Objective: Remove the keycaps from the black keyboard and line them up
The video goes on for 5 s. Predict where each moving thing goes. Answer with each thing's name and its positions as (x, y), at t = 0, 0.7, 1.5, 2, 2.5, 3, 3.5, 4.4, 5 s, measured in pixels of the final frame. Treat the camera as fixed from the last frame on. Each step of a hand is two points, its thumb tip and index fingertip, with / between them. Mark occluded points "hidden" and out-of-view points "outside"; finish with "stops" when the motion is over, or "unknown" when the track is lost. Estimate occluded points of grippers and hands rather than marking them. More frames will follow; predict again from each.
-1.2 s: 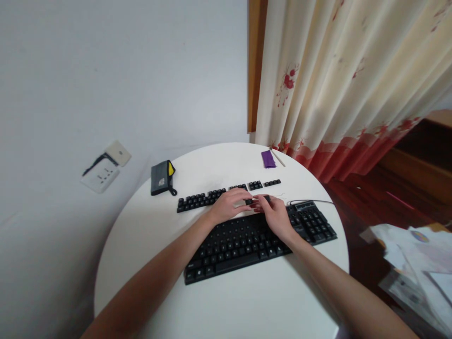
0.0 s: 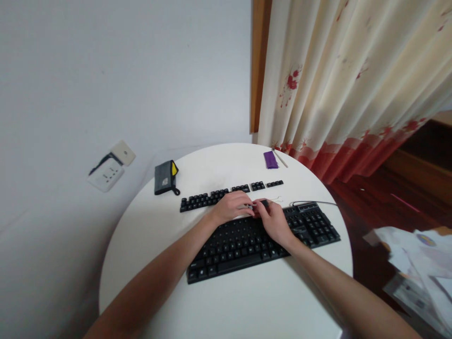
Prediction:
wire keycap puller: (265, 202) (273, 199) (254, 194) (255, 191) (253, 190) (257, 186) (321, 190) (298, 219) (301, 202)
wide black keycap: (250, 206) (253, 203) (251, 200) (250, 197) (247, 194) stops
black keycap: hidden hidden hidden hidden hidden hidden hidden (288, 225) (281, 210)
left hand: (255, 216)/(254, 208) (253, 207)/(253, 203) (231, 188)/(237, 191) (229, 186)/(235, 192) (230, 187)/(236, 192) (230, 187)/(236, 192) (232, 188)/(238, 193) (233, 188)/(238, 194) (243, 194)/(246, 197)
right hand: (256, 202)/(251, 207) (270, 201)/(263, 201) (255, 201)/(254, 200) (253, 201)/(257, 200) (252, 197)/(253, 197) (253, 192)/(256, 193) (318, 180)/(304, 187) (291, 215)/(288, 220) (291, 196)/(289, 204)

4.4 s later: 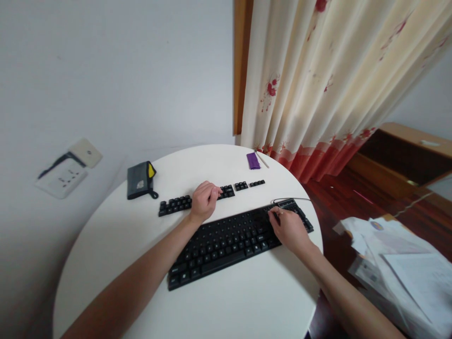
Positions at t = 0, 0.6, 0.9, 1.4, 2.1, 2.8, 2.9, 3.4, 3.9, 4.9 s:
wire keycap puller: (278, 216) (280, 199) (251, 190) (249, 198) (245, 202) (257, 195) (254, 196) (248, 199) (248, 191) (245, 188)
black keycap: (269, 221) (263, 208) (233, 195) (231, 200) (231, 205) (234, 202) (235, 202) (237, 198) (242, 196) (240, 192)
left hand: (216, 189)/(221, 195) (227, 195)/(230, 197) (233, 201)/(237, 191) (235, 204)/(238, 198) (236, 212)/(235, 207) (237, 207)/(238, 203) (237, 207)/(238, 202) (233, 203)/(232, 196) (220, 191)/(226, 197) (222, 192)/(227, 198)
right hand: (272, 212)/(269, 217) (271, 194)/(269, 202) (242, 189)/(240, 191) (242, 197)/(238, 199) (238, 203)/(232, 205) (252, 193)/(248, 197) (250, 195)/(244, 194) (240, 200)/(237, 199) (244, 198)/(245, 196) (243, 196)/(244, 195)

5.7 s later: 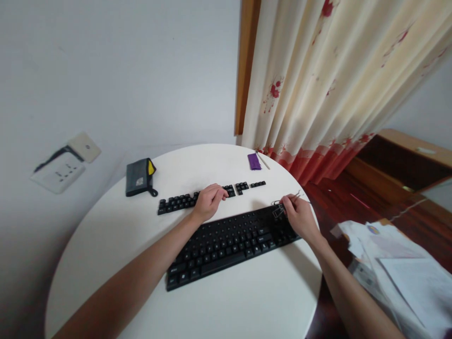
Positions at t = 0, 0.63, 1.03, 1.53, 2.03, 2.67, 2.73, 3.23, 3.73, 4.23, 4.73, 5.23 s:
wire keycap puller: (287, 204) (284, 216) (289, 213) (279, 197) (251, 195) (251, 199) (251, 199) (252, 198) (247, 201) (250, 201) (253, 190) (250, 186)
black keycap: hidden (276, 221) (277, 220) (261, 206) (235, 198) (236, 203) (236, 203) (237, 203) (236, 200) (240, 201) (248, 195) (244, 192)
left hand: (223, 191)/(228, 198) (224, 191)/(227, 199) (224, 191)/(228, 200) (231, 197)/(233, 200) (236, 203)/(240, 194) (237, 208)/(238, 204) (238, 208)/(238, 205) (237, 207)/(239, 203) (237, 204)/(236, 201) (235, 201)/(232, 202) (229, 194)/(228, 202) (229, 194)/(228, 202)
right hand: (284, 197)/(280, 205) (278, 212)/(274, 217) (281, 208)/(281, 215) (269, 192)/(268, 200) (241, 192)/(238, 195) (243, 195)/(240, 201) (244, 195)/(240, 201) (245, 194)/(240, 201) (244, 200)/(236, 196) (243, 202)/(242, 201) (250, 197)/(251, 195) (249, 195)/(250, 194)

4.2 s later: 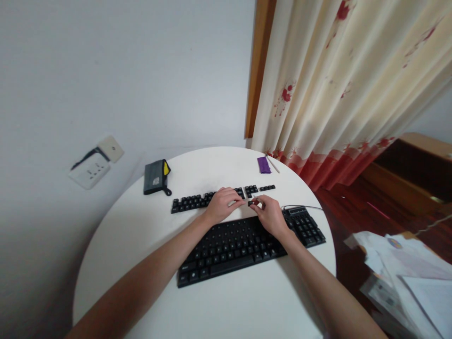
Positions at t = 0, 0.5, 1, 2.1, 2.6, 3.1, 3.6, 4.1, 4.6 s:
wire keycap puller: (260, 204) (263, 193) (260, 189) (307, 212) (301, 218) (305, 216) (281, 198) (261, 200) (262, 200)
black keycap: (250, 203) (257, 198) (253, 195) stops
black keycap: hidden hidden hidden hidden (291, 224) (291, 223) (261, 204) (243, 201) (246, 203)
left hand: (245, 203)/(242, 204) (239, 196)/(238, 203) (239, 196)/(238, 204) (239, 195)/(237, 204) (239, 195)/(237, 204) (239, 196)/(238, 205) (244, 205)/(248, 202) stops
right hand: (253, 205)/(252, 203) (260, 200)/(260, 198) (258, 198)/(259, 197) (301, 206)/(298, 214) (290, 214)/(289, 221) (299, 208)/(297, 219) (271, 192)/(269, 200) (254, 196)/(246, 198) (256, 196)/(250, 200)

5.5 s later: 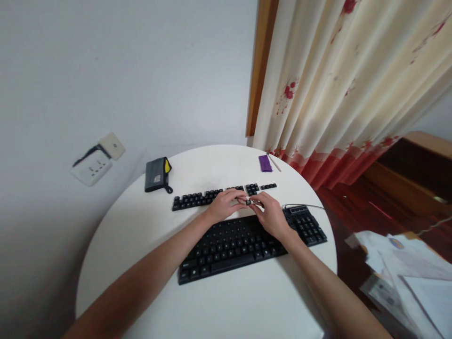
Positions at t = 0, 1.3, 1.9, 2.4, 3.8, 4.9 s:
wire keycap puller: (256, 202) (264, 189) (266, 188) (315, 193) (311, 211) (260, 195)
black keycap: (249, 202) (259, 192) stops
black keycap: hidden hidden hidden hidden (299, 219) (243, 198)
left hand: (247, 207)/(247, 197) (241, 198)/(244, 201) (240, 197)/(243, 201) (238, 194)/(241, 199) (238, 194)/(241, 199) (245, 202)/(246, 196)
right hand: (253, 204)/(248, 200) (263, 195)/(262, 194) (263, 191)/(263, 193) (316, 184)/(304, 192) (301, 208)/(300, 217) (253, 193)/(248, 193)

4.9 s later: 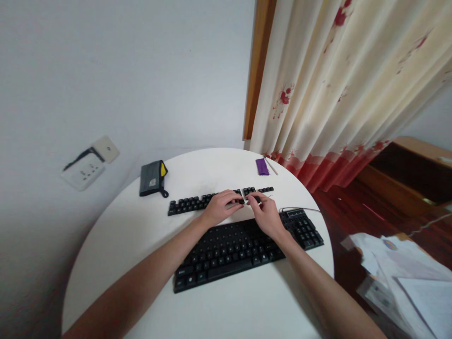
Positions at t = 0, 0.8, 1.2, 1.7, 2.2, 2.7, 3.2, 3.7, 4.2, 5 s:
wire keycap puller: (258, 199) (261, 202) (253, 209) (269, 196) (271, 193) (269, 192) (268, 190) (292, 187) (317, 209) (313, 213)
black keycap: (241, 202) (244, 204) (244, 206) (260, 198) (265, 197) (263, 195) stops
left hand: (242, 206)/(243, 200) (244, 208)/(247, 203) (245, 212)/(244, 207) (241, 205)/(242, 208) (239, 203)/(241, 210) stops
right hand: (250, 196)/(245, 197) (256, 198)/(250, 202) (250, 209)/(242, 206) (261, 200)/(260, 198) (267, 201)/(267, 198) (266, 199)/(268, 197) (265, 197)/(266, 195) (289, 179)/(281, 188) (307, 204)/(306, 215) (303, 209)/(302, 220)

